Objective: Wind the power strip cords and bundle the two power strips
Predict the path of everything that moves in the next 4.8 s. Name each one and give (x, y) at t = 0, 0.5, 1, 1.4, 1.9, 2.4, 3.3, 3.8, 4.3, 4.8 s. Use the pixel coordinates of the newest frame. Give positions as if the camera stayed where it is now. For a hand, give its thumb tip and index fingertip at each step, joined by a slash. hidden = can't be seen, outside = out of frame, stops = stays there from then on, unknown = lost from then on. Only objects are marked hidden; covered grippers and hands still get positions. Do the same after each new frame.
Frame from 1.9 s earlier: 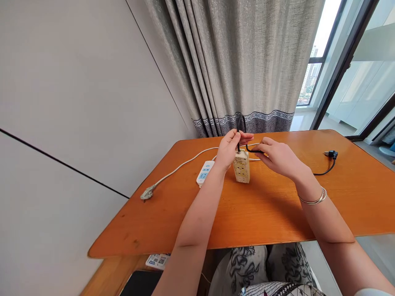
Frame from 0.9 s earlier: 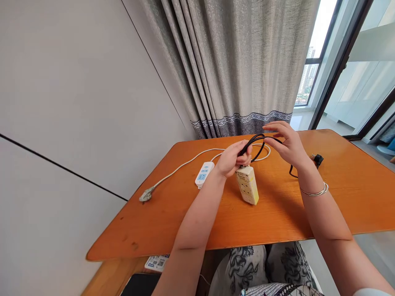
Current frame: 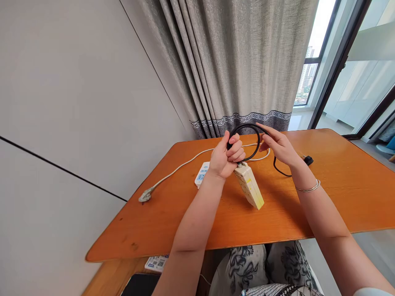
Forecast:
cream power strip with black cord: (249, 187) (248, 181) (235, 168) (234, 165) (235, 168) (240, 179) (245, 199) (250, 195) (245, 175) (240, 172)
left hand: (228, 127)/(229, 144) (215, 119)/(220, 139) (186, 117)/(195, 133) (194, 115)/(205, 137) (211, 120)/(222, 142) (239, 137)/(241, 150) (252, 141)/(246, 160) (233, 130)/(234, 151) (199, 119)/(213, 141) (211, 123)/(222, 144)
right hand: (262, 135)/(254, 125) (249, 150)/(247, 126) (254, 142)/(251, 137) (251, 151)/(247, 148) (246, 156)/(244, 155) (254, 171)/(248, 159) (265, 140)/(269, 156) (264, 129)/(253, 146) (250, 169)/(245, 149) (254, 163)/(247, 154)

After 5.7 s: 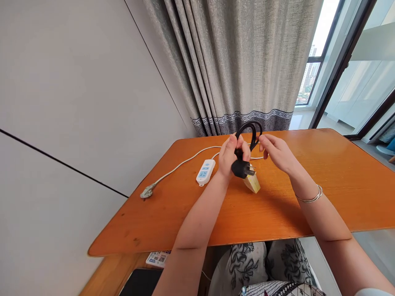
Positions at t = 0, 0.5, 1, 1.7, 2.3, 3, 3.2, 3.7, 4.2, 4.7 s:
cream power strip with black cord: (252, 181) (249, 187) (249, 182) (250, 181) (251, 180) (251, 181) (251, 181) (251, 181) (249, 176) (248, 164)
left hand: (231, 126)/(238, 149) (232, 131)/(232, 143) (235, 132)/(248, 133) (254, 147)/(245, 126) (239, 134)/(246, 130) (245, 142)/(247, 135) (248, 144)/(248, 133) (250, 140)/(246, 131) (241, 138)/(234, 142) (239, 143)/(235, 145)
right hand: (255, 137)/(253, 142) (258, 135)/(254, 143) (256, 136)/(258, 143) (264, 133)/(266, 138) (262, 131)/(264, 139) (257, 140)/(256, 140) (257, 143)/(256, 143) (255, 143)/(255, 146) (244, 183)/(241, 165) (257, 172)/(250, 155)

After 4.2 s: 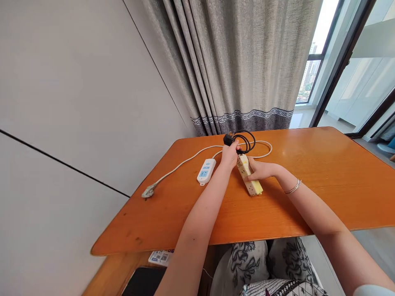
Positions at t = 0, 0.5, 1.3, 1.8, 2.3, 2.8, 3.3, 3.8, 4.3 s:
cream power strip with black cord: (249, 175) (249, 163) (257, 152) (264, 142) (262, 143) (259, 145) (257, 147) (262, 143) (262, 144)
left hand: (241, 137)/(234, 141) (240, 142)/(235, 144) (245, 145)/(248, 144) (248, 143)/(253, 141) (250, 141)/(250, 134) (250, 140)/(249, 141) (251, 142)/(249, 145) (253, 147)/(254, 142) (252, 156)/(258, 147)
right hand: (245, 182)/(241, 164) (258, 171)/(250, 154) (265, 144)/(258, 135) (267, 130)/(273, 128) (261, 132)/(257, 137) (256, 134)/(253, 138) (253, 138)/(250, 142) (260, 131)/(258, 140) (260, 132)/(262, 136)

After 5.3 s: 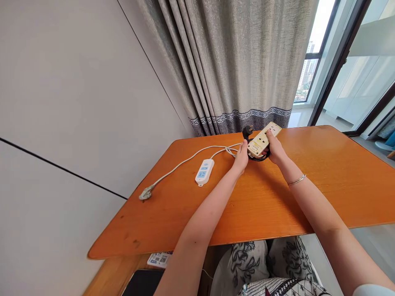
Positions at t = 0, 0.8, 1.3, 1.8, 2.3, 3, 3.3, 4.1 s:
cream power strip with black cord: (264, 140) (264, 141) (263, 137) (305, 133) (304, 139) (304, 143) stops
left hand: (246, 137)/(253, 141) (258, 146)/(251, 138) (255, 145)/(248, 140) (251, 148)/(247, 145) (249, 149)/(248, 147) (246, 149)/(245, 148) (248, 154)/(248, 151) (221, 157)/(223, 153)
right hand: (266, 126)/(265, 134) (261, 141)/(261, 139) (256, 142)/(259, 138) (300, 136)/(302, 135) (301, 141)/(306, 142) (306, 143)/(315, 142) (283, 140)/(280, 137) (250, 152)/(255, 156)

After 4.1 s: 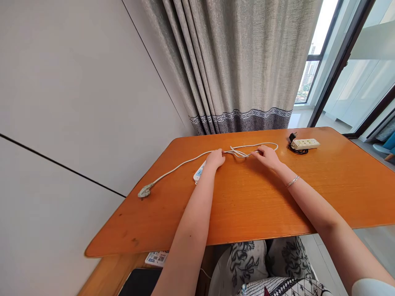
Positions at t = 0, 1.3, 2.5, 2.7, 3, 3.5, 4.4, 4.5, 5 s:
white power strip with blue sockets and white cord: (200, 173) (231, 168) (219, 177) (223, 171) (221, 164) (229, 163) (244, 187) (242, 186) (250, 188)
left hand: (222, 156)/(224, 153) (235, 135)/(235, 141) (172, 114)/(184, 133) (177, 115)/(190, 126) (176, 112)/(186, 123) (235, 130)/(234, 139) (259, 145)/(255, 155) (255, 141)/(251, 152) (255, 141)/(254, 154)
right hand: (251, 152)/(256, 156) (268, 134)/(266, 129) (253, 148)/(254, 133) (250, 185)/(236, 162) (256, 190)/(247, 181) (253, 173)/(249, 169) (262, 142)/(262, 141) (268, 140)/(265, 140) (269, 135)/(268, 140)

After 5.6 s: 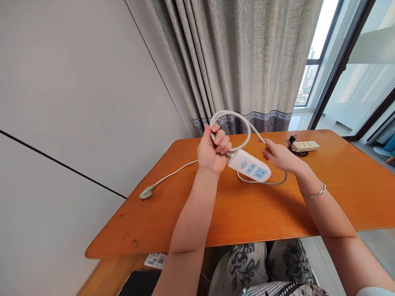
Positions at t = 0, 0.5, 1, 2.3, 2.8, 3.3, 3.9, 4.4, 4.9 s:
white power strip with blue sockets and white cord: (249, 166) (233, 151) (240, 152) (241, 177) (248, 192) (245, 188) (245, 183) (251, 188) (255, 180)
left hand: (208, 116)/(215, 133) (192, 118)/(209, 133) (224, 133)/(230, 140) (253, 140)/(251, 151) (250, 137)/(247, 156) (222, 124)/(227, 143) (228, 123)/(233, 141) (229, 125)/(233, 143) (220, 124)/(227, 139)
right hand: (264, 150)/(258, 143) (260, 155)/(255, 141) (252, 167)/(248, 151) (266, 140)/(261, 135) (272, 137)/(256, 144) (277, 131)/(263, 134) (268, 135)/(259, 131) (268, 134)/(261, 135) (264, 136)/(255, 141)

